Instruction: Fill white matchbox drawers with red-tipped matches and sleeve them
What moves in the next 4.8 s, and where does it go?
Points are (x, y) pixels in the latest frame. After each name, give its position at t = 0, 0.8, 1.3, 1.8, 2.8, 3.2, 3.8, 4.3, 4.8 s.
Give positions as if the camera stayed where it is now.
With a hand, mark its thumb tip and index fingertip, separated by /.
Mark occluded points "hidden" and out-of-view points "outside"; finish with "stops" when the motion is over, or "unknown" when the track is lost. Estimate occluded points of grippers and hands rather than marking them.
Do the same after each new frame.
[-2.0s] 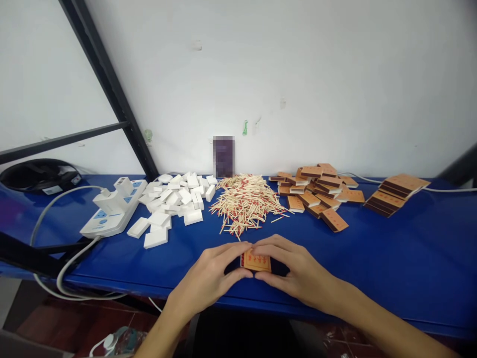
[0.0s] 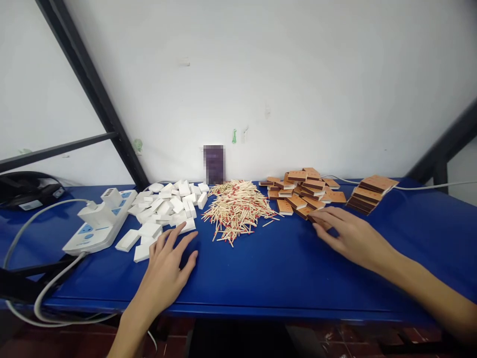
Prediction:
white matchbox drawer: (187, 226) (202, 242) (232, 269) (234, 270) stops
bunch of red-tipped matches: hidden hidden (251, 230) (247, 256) (252, 251) (255, 251) (253, 254) (250, 261) (250, 261)
left hand: (193, 250)/(198, 235) (201, 247)/(211, 232) (238, 281)/(245, 254) (239, 277)/(239, 258) (243, 285)/(241, 251) (243, 285)/(243, 252) (245, 284)/(246, 255) (243, 278)/(239, 254) (245, 287)/(246, 263)
right hand: (315, 225)/(308, 219) (242, 239)/(243, 242) (247, 230)/(247, 233) (242, 265)/(245, 259) (263, 253)/(250, 253) (265, 257)/(262, 252) (259, 254)/(258, 254) (253, 245)/(241, 244) (250, 244)/(242, 245)

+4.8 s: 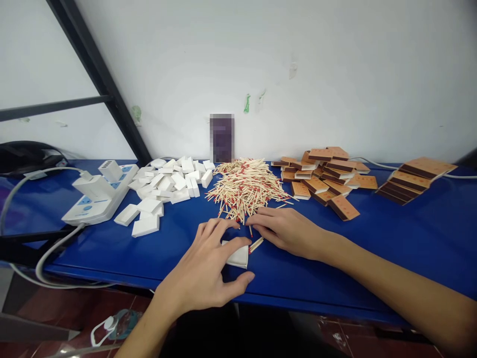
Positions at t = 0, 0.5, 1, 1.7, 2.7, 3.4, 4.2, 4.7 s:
white matchbox drawer: (237, 256) (231, 268) (239, 273) (244, 275) stops
left hand: (248, 272)/(251, 247) (250, 284)/(251, 253) (241, 285)/(249, 259) (249, 296)/(248, 265) (255, 302)/(258, 250) (256, 303)/(256, 248) (242, 265)/(244, 238) (233, 234)/(236, 234)
right hand: (256, 227)/(246, 227) (254, 230)/(252, 232) (264, 229)/(259, 231) (259, 238)/(258, 242) (273, 229)/(263, 238) (279, 226)/(277, 229) (260, 225)/(251, 229) (260, 221)/(256, 224)

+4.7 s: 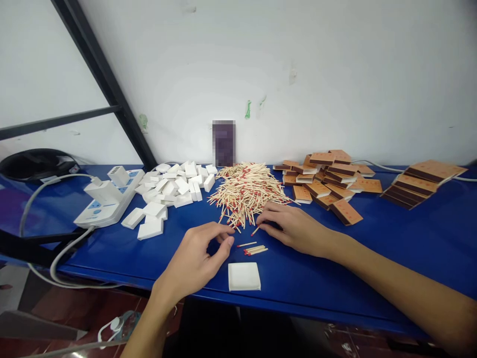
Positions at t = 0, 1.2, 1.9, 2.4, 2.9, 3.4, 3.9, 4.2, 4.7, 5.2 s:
bunch of red-tipped matches: (256, 250) (256, 250) (256, 250) (256, 250) (256, 250) (256, 250) (256, 250) (254, 249) (251, 248) (240, 245)
left hand: (233, 238)/(237, 238) (227, 234)/(232, 227) (225, 234)/(227, 239) (220, 240)/(221, 243) (224, 236)/(223, 242) (224, 242)/(223, 252) (222, 242)/(233, 241) (224, 240)/(228, 243) (228, 237)/(230, 242) (231, 237)/(235, 243)
right hand: (261, 225)/(257, 228) (262, 230)/(259, 234) (256, 230)/(250, 233) (242, 229)/(241, 235) (241, 223)/(242, 228) (250, 234)/(250, 239) (254, 235)/(256, 241) (257, 238)/(261, 244) (258, 251)/(256, 248) (246, 249)/(242, 245)

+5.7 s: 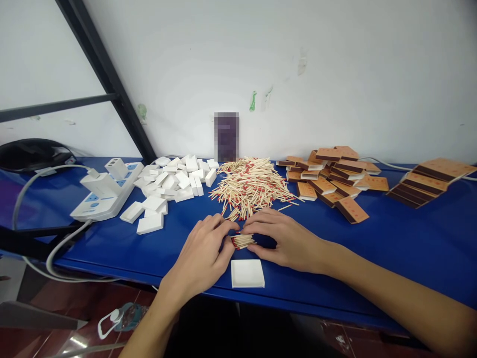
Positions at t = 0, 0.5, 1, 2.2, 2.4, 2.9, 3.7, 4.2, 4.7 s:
white matchbox drawer: (247, 273) (247, 273) (247, 273) (249, 274) (249, 270) (250, 270) (251, 267) (250, 260) (249, 255)
bunch of red-tipped matches: (242, 241) (242, 241) (243, 241) (245, 240) (247, 236) (247, 238) (254, 238) (257, 232) (259, 228)
left hand: (227, 236)/(241, 232) (225, 234)/(228, 241) (226, 230)/(235, 232) (249, 285)/(241, 232) (248, 286)/(241, 233) (250, 290)/(239, 246) (251, 285)/(239, 259) (251, 277)/(237, 254) (250, 270)/(237, 250)
right hand: (250, 245)/(242, 239) (252, 244)/(245, 244) (251, 242)/(244, 244) (253, 242)/(244, 241) (253, 240)/(246, 240) (256, 240)/(245, 240) (262, 244)/(252, 241) (263, 230)/(258, 234) (269, 231)/(261, 231)

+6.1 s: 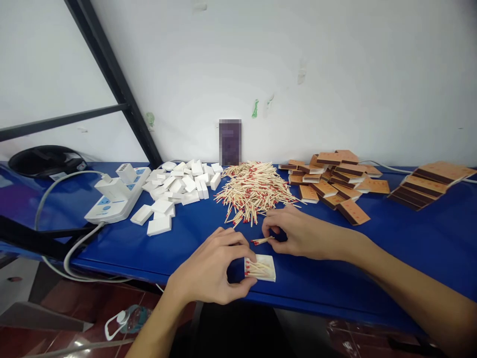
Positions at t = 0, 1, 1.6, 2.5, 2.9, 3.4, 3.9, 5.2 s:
white matchbox drawer: (260, 267) (258, 254) (257, 260) (258, 263) (259, 265) (263, 267) stops
bunch of red-tipped matches: (258, 268) (257, 256) (256, 261) (256, 267) (257, 270) (262, 273) stops
small bunch of red-tipped matches: hidden hidden hidden hidden (258, 229) (259, 234) (260, 235) (261, 244)
left hand: (253, 280)/(256, 267) (257, 272)/(249, 259) (249, 266)/(250, 259) (247, 243)/(247, 237) (253, 280)/(262, 253) (256, 261)/(256, 244) (253, 252)/(257, 242) (245, 254)/(258, 235)
right hand: (272, 242)/(273, 243) (267, 260)/(273, 262) (264, 268)/(258, 265) (269, 226)/(248, 222) (265, 233)/(255, 237) (266, 236)/(263, 243) (272, 229)/(263, 234) (271, 240)/(258, 246)

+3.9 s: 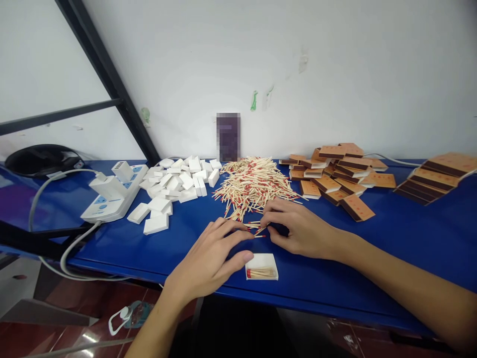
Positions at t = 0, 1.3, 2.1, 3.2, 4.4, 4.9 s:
small bunch of red-tipped matches: (259, 233) (260, 242) (259, 241) (256, 235) (251, 243) (250, 242)
left hand: (251, 251)/(256, 240) (243, 252)/(257, 233) (233, 239)/(243, 231) (237, 241)/(247, 238) (234, 249)/(251, 245) (235, 231)/(223, 255)
right hand: (271, 227)/(262, 232) (271, 238)/(257, 244) (262, 242)/(264, 244) (266, 233)/(258, 234) (258, 240)/(251, 243) (269, 224)/(260, 228)

